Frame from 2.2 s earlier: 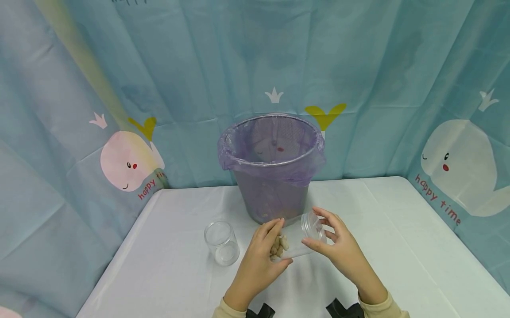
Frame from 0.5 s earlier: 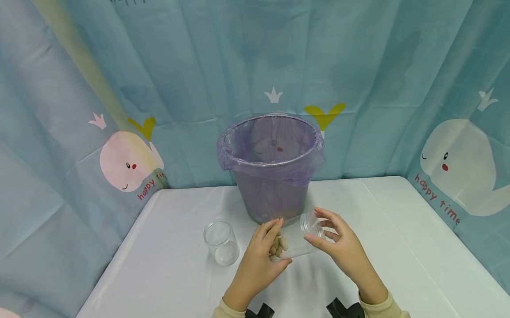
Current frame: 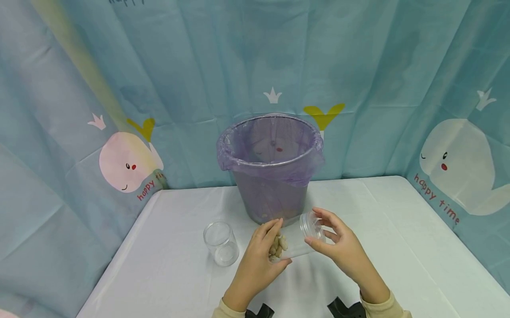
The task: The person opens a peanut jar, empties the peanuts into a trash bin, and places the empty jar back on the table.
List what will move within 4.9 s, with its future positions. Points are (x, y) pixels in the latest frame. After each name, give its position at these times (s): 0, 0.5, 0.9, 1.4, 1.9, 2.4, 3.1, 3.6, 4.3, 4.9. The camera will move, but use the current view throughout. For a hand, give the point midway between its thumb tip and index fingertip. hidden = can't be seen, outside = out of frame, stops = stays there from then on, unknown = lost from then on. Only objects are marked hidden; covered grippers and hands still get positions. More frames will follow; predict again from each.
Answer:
clear plastic jar of peanuts: (291, 238) (291, 238) (291, 238) (290, 238) (282, 232) (270, 225) (261, 221) (258, 219) (256, 219) (253, 218)
clear round plastic lid: (312, 227) (313, 227) (313, 227) (317, 224) (322, 221) (319, 223) (316, 227) (315, 232) (310, 240) (306, 244)
left hand: (283, 243) (283, 243) (283, 243) (283, 243) (274, 237) (261, 230) (252, 227) (247, 225) (246, 225) (242, 225)
right hand: (305, 223) (306, 223) (306, 224) (313, 222) (317, 221) (313, 223) (307, 226) (302, 232) (297, 240) (295, 244)

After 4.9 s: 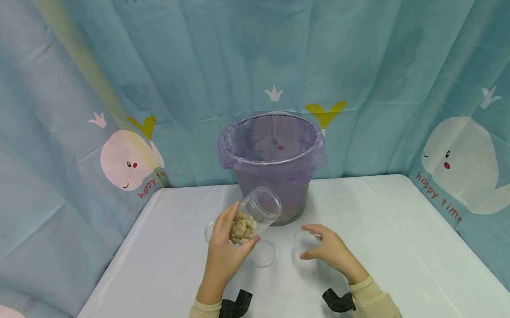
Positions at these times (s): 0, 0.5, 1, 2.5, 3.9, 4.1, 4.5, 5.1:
clear plastic jar of peanuts: (254, 216) (254, 216) (254, 216) (255, 218) (236, 197) (231, 194) (226, 187) (220, 166)
clear round plastic lid: (308, 243) (305, 247) (304, 249) (303, 252) stops
left hand: (243, 223) (243, 222) (243, 223) (245, 223) (223, 205) (219, 203) (213, 197) (207, 175)
right hand: (296, 242) (295, 246) (295, 250) (294, 255) (312, 229) (319, 212) (331, 179) (330, 141)

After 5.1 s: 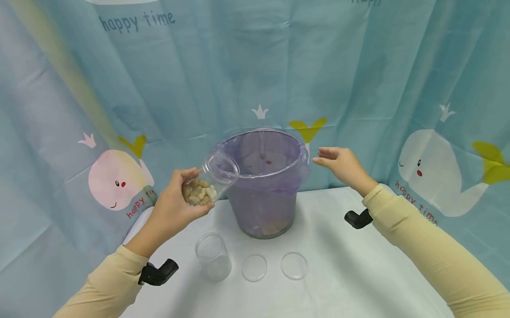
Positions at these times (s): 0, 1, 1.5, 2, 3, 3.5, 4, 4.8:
clear plastic jar of peanuts: (210, 180) (213, 151) (216, 144) (219, 141) (231, 142) (229, 138) (231, 138) (228, 131)
left hand: (197, 190) (197, 156) (201, 148) (202, 144) (216, 137) (211, 135) (216, 139) (213, 133)
right hand: (312, 154) (303, 134) (295, 134) (293, 140) stops

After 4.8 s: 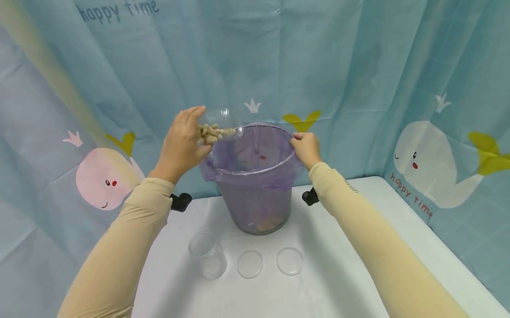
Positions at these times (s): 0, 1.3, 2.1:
clear plastic jar of peanuts: (218, 126) (218, 129) (228, 133)

